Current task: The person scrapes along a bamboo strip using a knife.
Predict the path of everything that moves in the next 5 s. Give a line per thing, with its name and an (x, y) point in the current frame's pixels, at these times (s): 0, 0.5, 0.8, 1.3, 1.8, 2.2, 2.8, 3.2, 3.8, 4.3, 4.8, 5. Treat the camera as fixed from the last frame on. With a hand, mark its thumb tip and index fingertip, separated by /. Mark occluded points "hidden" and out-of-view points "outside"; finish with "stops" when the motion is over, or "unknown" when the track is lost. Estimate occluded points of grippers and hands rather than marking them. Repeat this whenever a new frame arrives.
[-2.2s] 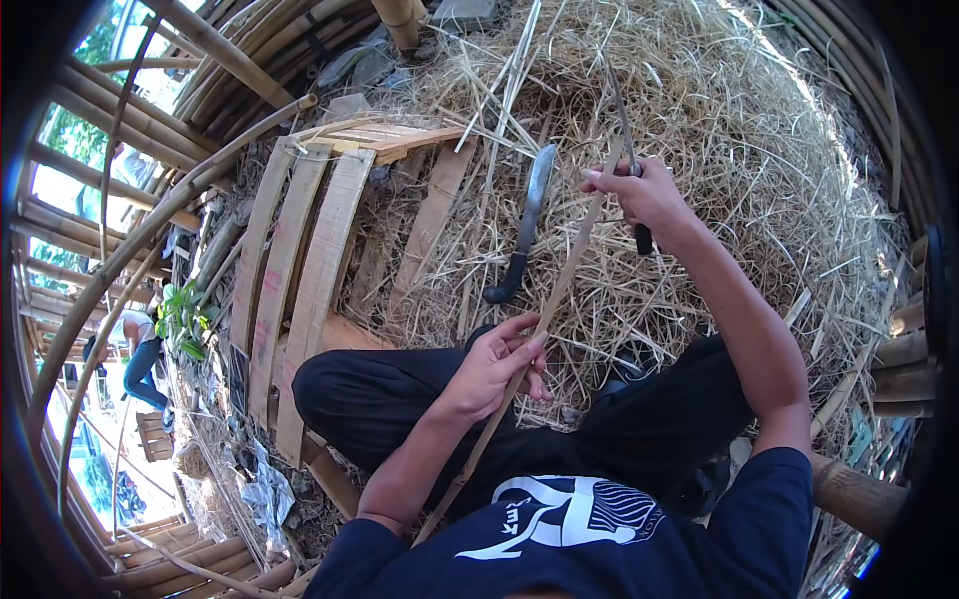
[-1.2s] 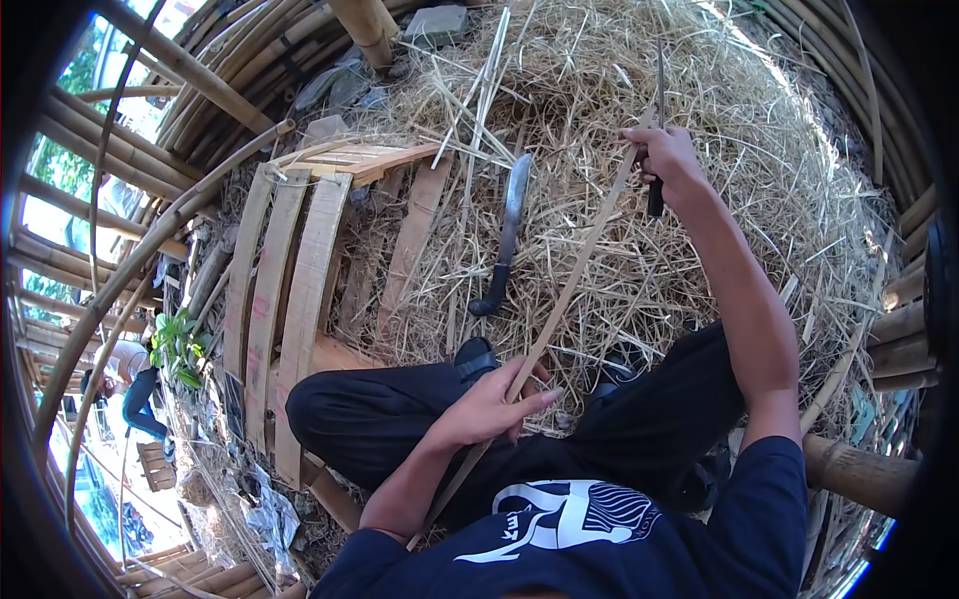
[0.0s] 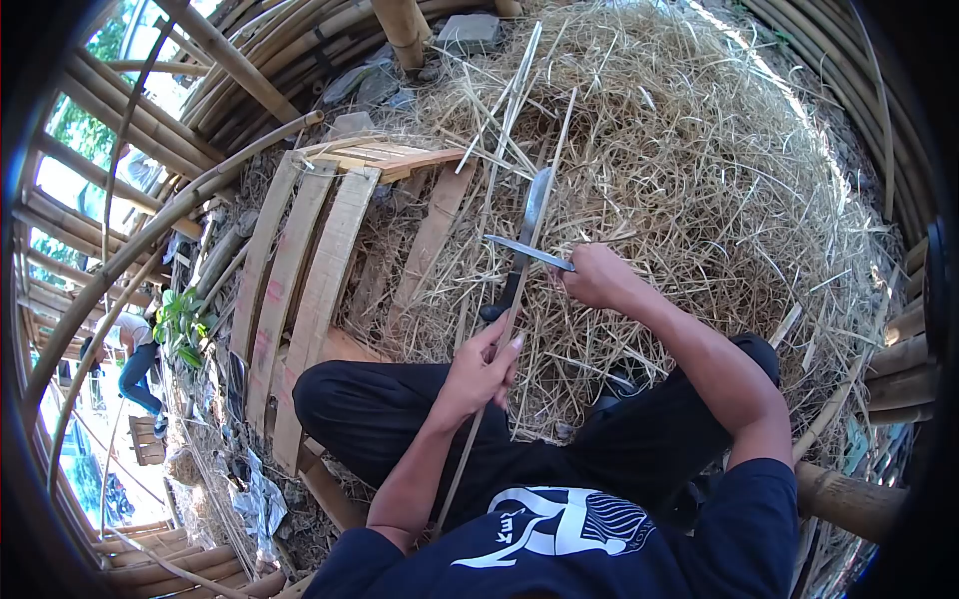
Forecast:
long thin bamboo strip: (512, 313) (505, 316) (501, 325) (514, 315) (525, 323) (524, 319) (504, 336) (502, 331) (512, 341) (497, 346) (526, 328) (527, 324)
slim knife with black handle: (557, 262) (550, 271) (547, 284) (539, 290) (550, 297) (559, 288) (598, 208) (585, 215) (600, 221) (639, 209) (595, 204) (600, 198)
left hand: (523, 343)/(521, 312) (520, 331)/(520, 338) (517, 324)/(506, 348) (527, 304)/(520, 319) (538, 310)/(529, 325) (534, 313)/(522, 330) (502, 369)/(502, 383) (502, 366)/(505, 367) (489, 407)/(484, 405) (481, 420)/(484, 426) (511, 373)/(524, 390) (507, 374)/(523, 392)
right hand: (570, 275)/(583, 279) (565, 286)/(579, 284) (560, 294)/(573, 289) (556, 310)/(568, 305) (563, 309)/(574, 304) (573, 290)/(580, 288) (597, 229)/(607, 230) (586, 233)/(597, 235) (609, 229)/(617, 229) (617, 204)/(633, 213) (556, 203)/(566, 225) (570, 189)/(576, 219)

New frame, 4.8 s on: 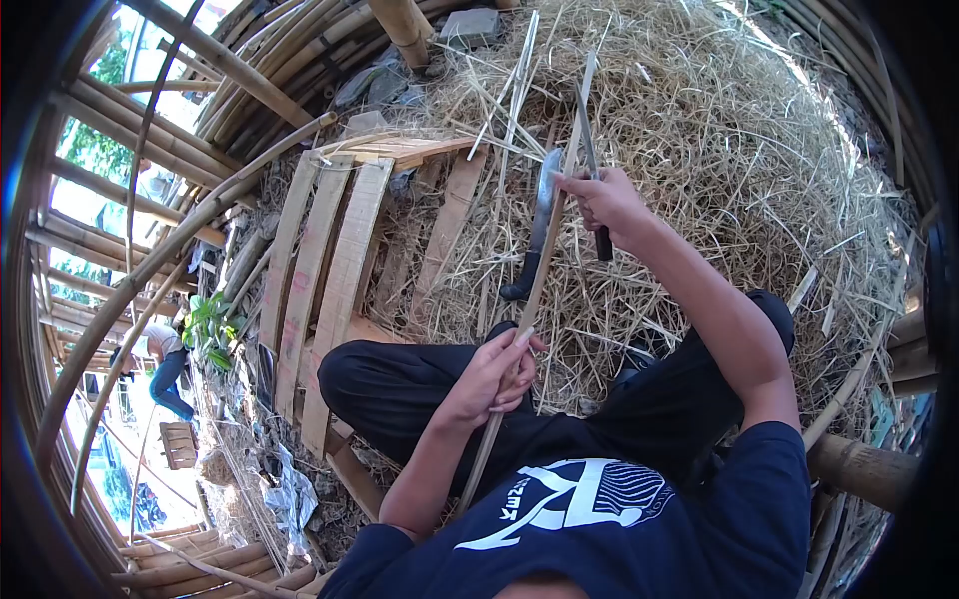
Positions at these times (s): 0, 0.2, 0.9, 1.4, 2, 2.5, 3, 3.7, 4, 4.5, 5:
long thin bamboo strip: (536, 292) (537, 289) (508, 277) (520, 298) (502, 311) (514, 299) (490, 314) (529, 320) (497, 305) (506, 316) (500, 328)
slim knife with black handle: (593, 171) (599, 165) (545, 256) (553, 263) (614, 176) (547, 277) (650, 175) (579, 231) (534, 269) (551, 276) (603, 217)
left hand: (524, 336)/(538, 353) (521, 338)/(537, 355) (509, 299)/(505, 308) (524, 310)/(517, 295) (496, 361)/(493, 347) (507, 329)/(505, 300) (484, 376)/(476, 356) (515, 361)/(512, 339) (496, 331)/(490, 310) (497, 354)/(496, 326) (479, 404)/(473, 377)
right hand: (556, 173)/(568, 193) (569, 159)/(578, 188) (552, 268)/(569, 267) (565, 263)/(572, 261) (606, 183)/(611, 188) (557, 286)/(569, 283) (645, 179)/(647, 184) (586, 243)/(591, 244) (548, 283)/(556, 280) (559, 283)/(566, 282) (614, 219)/(620, 220)

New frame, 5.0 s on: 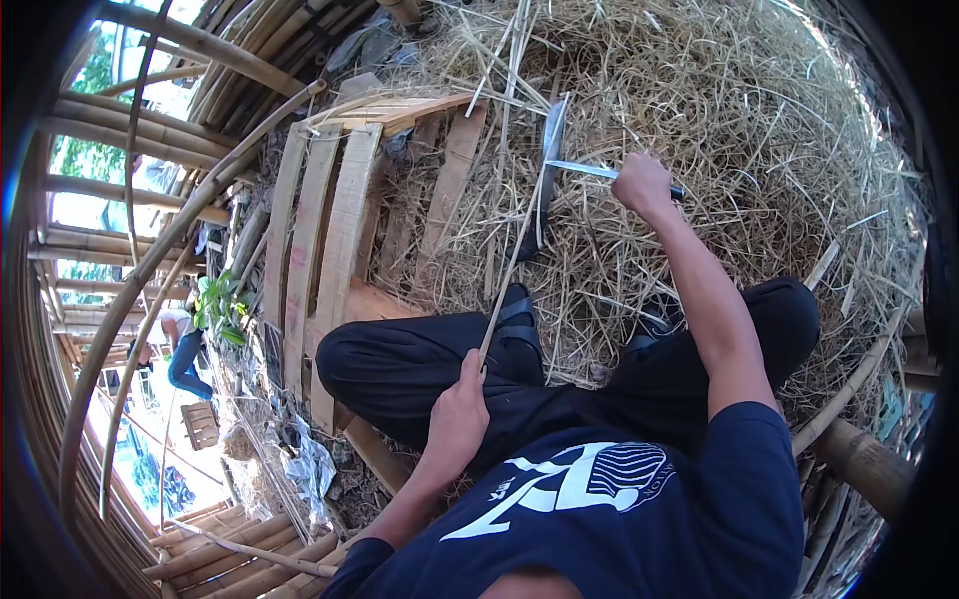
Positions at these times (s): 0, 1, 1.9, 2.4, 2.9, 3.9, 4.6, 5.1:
long thin bamboo strip: (501, 299) (469, 293) (559, 290) (491, 301) (443, 273) (486, 262) (496, 290) (483, 261)
slim knife with black handle: (613, 175) (533, 226) (647, 135) (748, 114) (604, 103) (511, 242) (613, 140) (526, 194)
left hand: (480, 380)/(473, 352) (466, 340)/(459, 316) (518, 389)/(517, 361) (448, 427)/(448, 404) (420, 360)/(429, 336) (489, 276)/(490, 284) (493, 316)/(489, 326) (478, 290)/(495, 295)
right hand: (624, 177)/(631, 178) (545, 246)/(562, 240) (662, 141)/(666, 141) (746, 123)/(756, 122) (573, 101)/(603, 127) (518, 250)/(537, 246) (612, 147)/(626, 159) (530, 201)/(555, 208)

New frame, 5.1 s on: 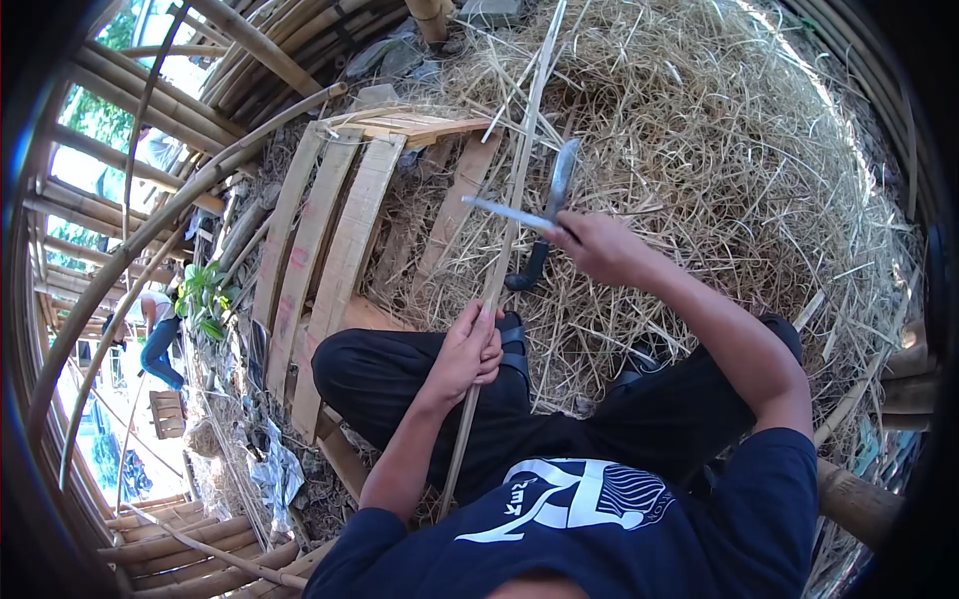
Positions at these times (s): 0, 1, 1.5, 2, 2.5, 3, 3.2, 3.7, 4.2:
long thin bamboo strip: (496, 285) (500, 305) (480, 296) (501, 285) (512, 283) (499, 307) (453, 305) (556, 294) (560, 287)
slim knife with black handle: (545, 225) (538, 286) (704, 129) (548, 233) (554, 251) (641, 155) (730, 140) (633, 153) (628, 152)
left hand: (489, 312)/(504, 319) (503, 317)/(493, 330) (474, 349)/(468, 364) (499, 300)/(503, 325) (513, 295)/(500, 308) (491, 338)/(482, 347) (457, 354)/(454, 369) (532, 360)/(517, 368) (539, 316)/(548, 315)
right hand: (550, 232)/(570, 242) (544, 289)/(567, 291) (693, 132)/(701, 153) (549, 238)/(575, 246) (557, 258)/(572, 256) (645, 167)/(652, 184) (729, 109)/(715, 140) (608, 160)/(619, 184) (601, 157)/(608, 186)

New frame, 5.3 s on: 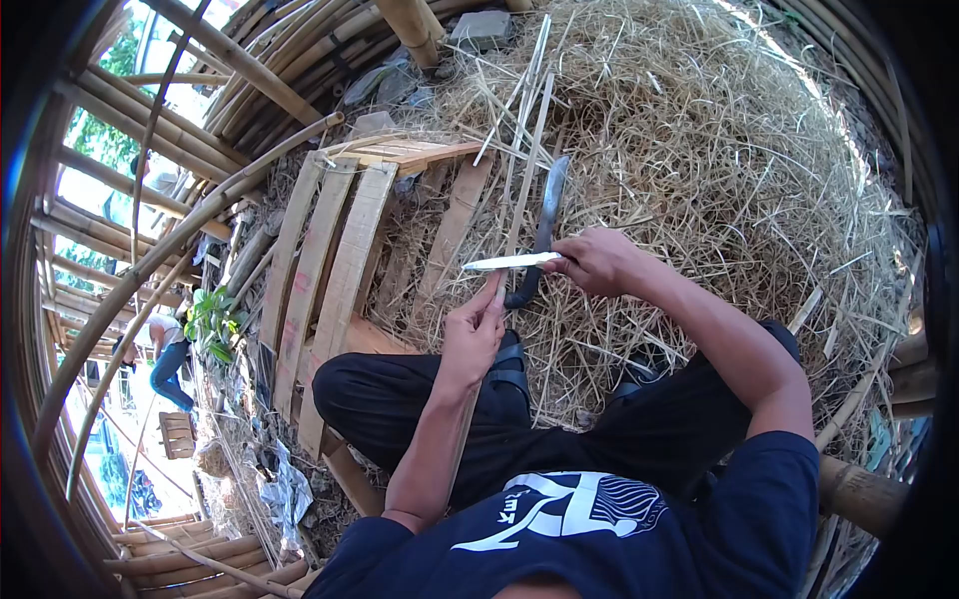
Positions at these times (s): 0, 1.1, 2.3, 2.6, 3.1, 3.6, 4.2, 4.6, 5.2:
long thin bamboo strip: (498, 297) (511, 307) (553, 310) (549, 295) (501, 288) (501, 305) (511, 297) (507, 327) (514, 333)
slim knife with black handle: (545, 259) (561, 259) (607, 169) (600, 181) (541, 267) (560, 243) (577, 209) (583, 236) (634, 153)
left hand: (501, 297)/(500, 269) (518, 303)/(521, 276) (547, 314)/(555, 296) (562, 300)/(564, 273) (511, 281)/(522, 284) (514, 289)/(522, 278) (529, 283)/(531, 247) (534, 299)/(536, 266) (524, 339)/(532, 304)
right hand: (549, 262)/(559, 260) (565, 263)/(575, 265) (581, 175)/(589, 199) (574, 184)/(595, 206) (544, 276)/(565, 273) (565, 249)/(583, 249) (573, 217)/(597, 225) (581, 238)/(606, 245) (601, 157)/(610, 176)

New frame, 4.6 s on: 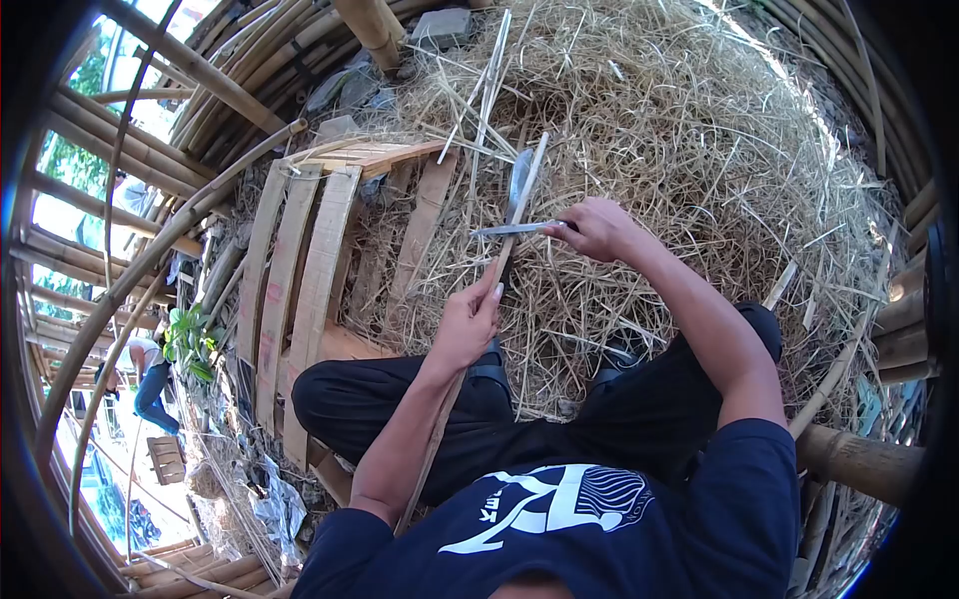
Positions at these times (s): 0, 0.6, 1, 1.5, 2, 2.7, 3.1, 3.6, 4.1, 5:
long thin bamboo strip: (479, 322) (487, 328) (496, 315) (487, 309) (481, 316) (472, 315) (478, 325) (459, 321) (469, 326) (470, 325)
slim knife with black handle: (550, 226) (597, 140) (593, 136) (544, 234) (569, 195) (539, 224) (541, 234) (582, 145) (531, 244) (527, 242)
left hand: (505, 292)/(504, 259) (497, 332)/(502, 297) (526, 283)/(531, 265) (504, 269)/(502, 253) (502, 275)/(504, 262) (486, 282)/(494, 274) (494, 291)/(500, 278) (470, 288)/(485, 278) (485, 290)/(502, 285) (484, 304)/(482, 286)
right hand: (548, 228)/(574, 233) (563, 146)/(574, 164) (570, 137)/(570, 165) (544, 244)/(567, 244) (576, 201)/(586, 208) (541, 230)/(561, 237) (543, 239)/(556, 238) (589, 159)/(599, 182) (532, 250)/(544, 248) (527, 250)/(551, 252)

